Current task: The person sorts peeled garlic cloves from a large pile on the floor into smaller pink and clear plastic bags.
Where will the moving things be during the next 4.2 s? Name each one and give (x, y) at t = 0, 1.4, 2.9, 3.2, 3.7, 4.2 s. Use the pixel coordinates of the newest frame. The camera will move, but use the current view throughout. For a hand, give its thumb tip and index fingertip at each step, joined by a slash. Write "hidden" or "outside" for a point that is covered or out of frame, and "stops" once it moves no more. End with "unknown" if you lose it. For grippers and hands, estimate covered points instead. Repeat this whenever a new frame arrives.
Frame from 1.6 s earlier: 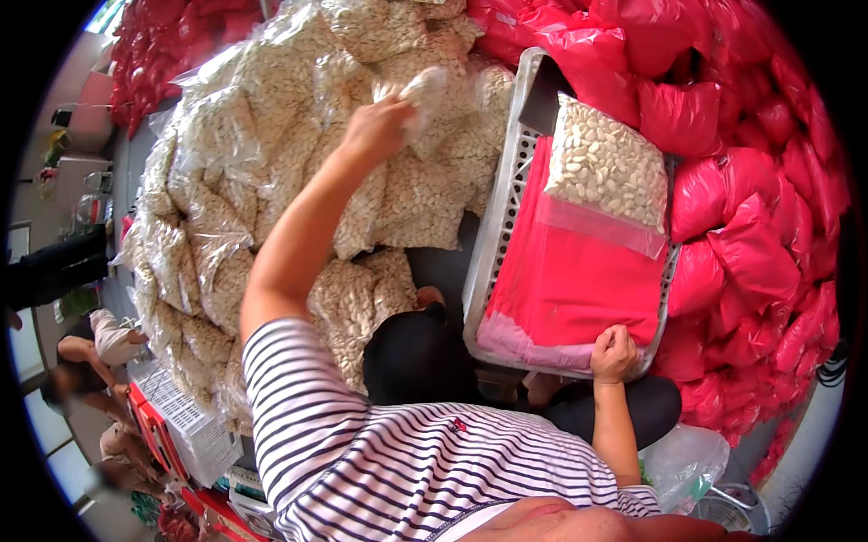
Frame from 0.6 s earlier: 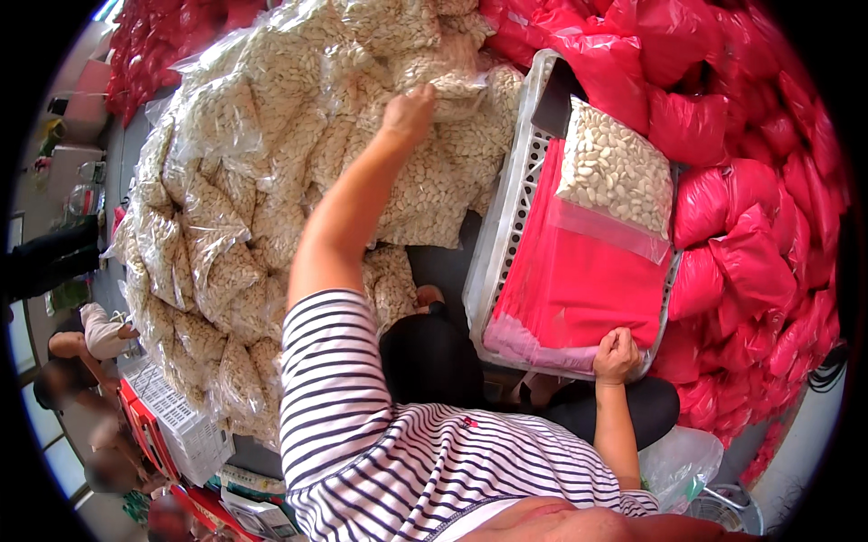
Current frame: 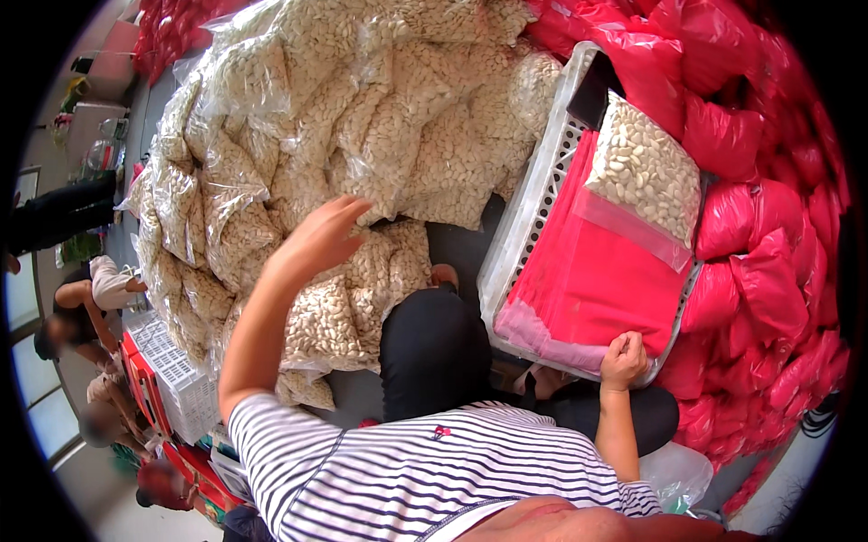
clear bag of garlic cloves: hidden (601, 234) (689, 426) stops
translucent plastic bag with green print: (674, 474) (674, 474) (668, 500) (668, 492) (672, 499) (681, 502)
left hand: (362, 237)/(373, 202) (539, 297)/(589, 274) (690, 507)/(702, 505) (671, 509)/(685, 511) (687, 491)/(690, 494) (679, 497)/(696, 500)
right hand: (624, 337)/(624, 340) (703, 414)/(698, 410) (686, 506)/(696, 503) (686, 485)/(690, 482) (693, 509)/(689, 493) (681, 513)/(691, 511)

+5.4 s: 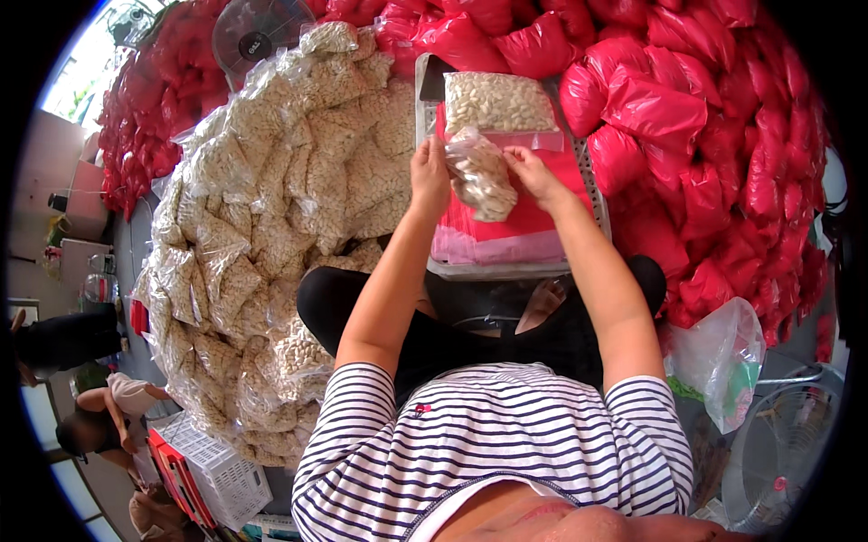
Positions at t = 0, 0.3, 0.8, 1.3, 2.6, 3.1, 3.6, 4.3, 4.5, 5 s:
clear bag of garlic cloves: (480, 176) (515, 191) (517, 198) (558, 201) hidden hidden hidden hidden hidden hidden
pink plastic mailer bag: (522, 217) (522, 217) (522, 217) (502, 189) (519, 177) (537, 128) (514, 220) stops
left hand: (433, 138)/(447, 147) (477, 149)/(497, 153) (519, 243)/(523, 242) (511, 225)/(507, 214) (512, 219)/(495, 185) (461, 115)/(467, 96) (465, 303)/(457, 291) (445, 289)/(447, 276) (444, 280)/(455, 234) (460, 274)/(451, 254)
right hand: (509, 151)/(505, 152) (561, 179)/(516, 188) (536, 182)/(558, 152) (567, 200)/(571, 168) (528, 221)/(524, 206) (612, 132)/(601, 120) (592, 281)/(599, 271) (564, 392)/(562, 386) (672, 275)/(678, 264) (580, 255)/(564, 240)

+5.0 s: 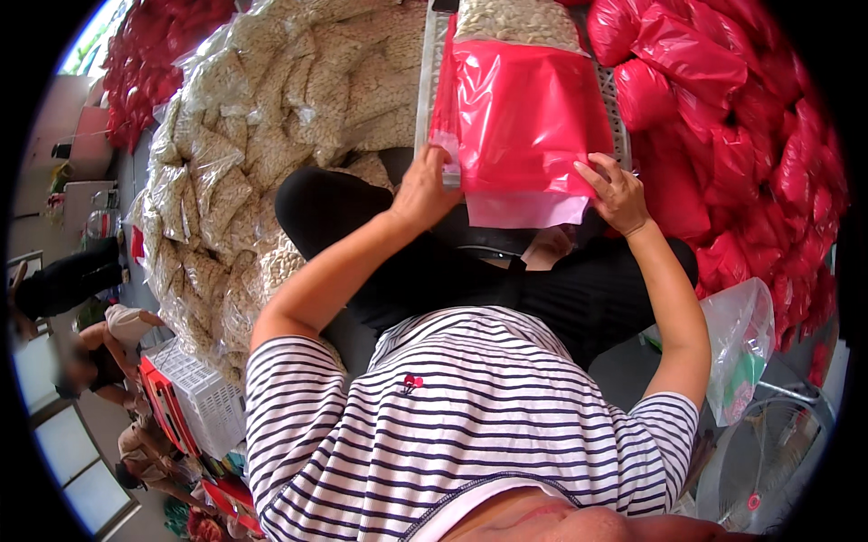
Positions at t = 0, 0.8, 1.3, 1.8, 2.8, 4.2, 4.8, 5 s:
pink plastic mailer bag: (523, 129) (528, 125) (539, 125) (540, 122) (529, 122) (524, 93) (531, 92) (516, 84)
left hand: (459, 185)/(450, 162) (496, 224)/(499, 222) (493, 223)/(485, 212) (452, 206)/(447, 196) (461, 183)/(501, 163) (458, 59)/(454, 75) (498, 101)/(489, 68) (469, 84)/(464, 56)
right hand: (596, 184)/(579, 161) (605, 157)/(594, 133) (614, 148)/(604, 121) (619, 145)/(609, 120) (596, 184)/(576, 170) (581, 68)/(593, 93) (550, 73)/(554, 83) (534, 75)/(554, 74)

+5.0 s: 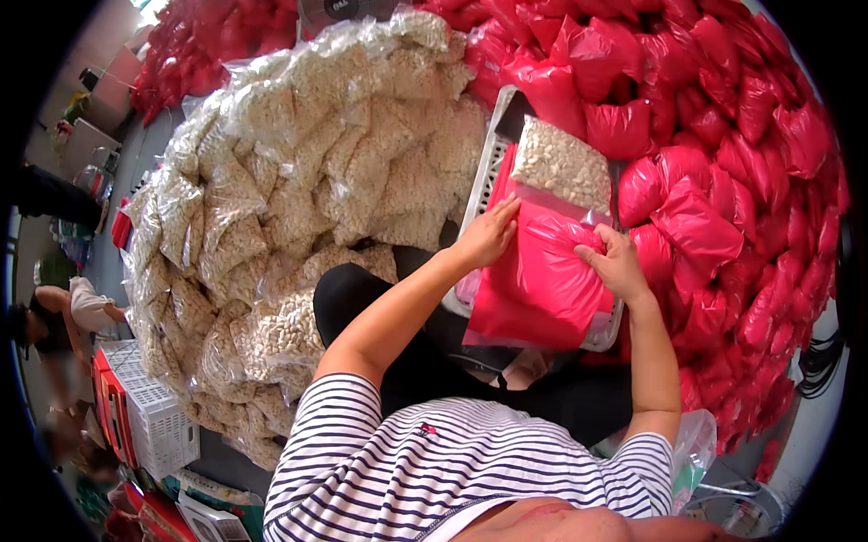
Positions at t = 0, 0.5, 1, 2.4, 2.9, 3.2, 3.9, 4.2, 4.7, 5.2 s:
clear bag of garlic cloves: hidden hidden hidden (354, 207) (585, 286) (583, 291) (624, 310) (621, 313) (574, 293) (569, 291)
pink plastic mailer bag: (559, 251) (545, 372) hidden hidden hidden hidden hidden hidden hidden hidden
pink plastic mailer bag: (522, 309) (522, 309) (522, 309) (522, 309) (522, 309) (517, 282) (573, 225) (550, 216) (542, 207) (552, 207)
left hand: (514, 228)/(518, 199) (509, 256)/(517, 225) (470, 248)/(475, 199) (354, 259)/(352, 237) (566, 228)/(558, 223) (524, 232)/(526, 217) (559, 165)/(563, 153) (548, 262)/(548, 255) (550, 232)/(554, 227) (578, 240)/(582, 233)
right hand: (578, 249)/(592, 249) (560, 353)/(587, 344) outside (516, 312)/(533, 265) (599, 264)/(617, 234) (561, 291)/(570, 260) (630, 309)/(640, 301) (629, 312)/(638, 303) (566, 270)/(561, 259) (582, 314)/(591, 285)

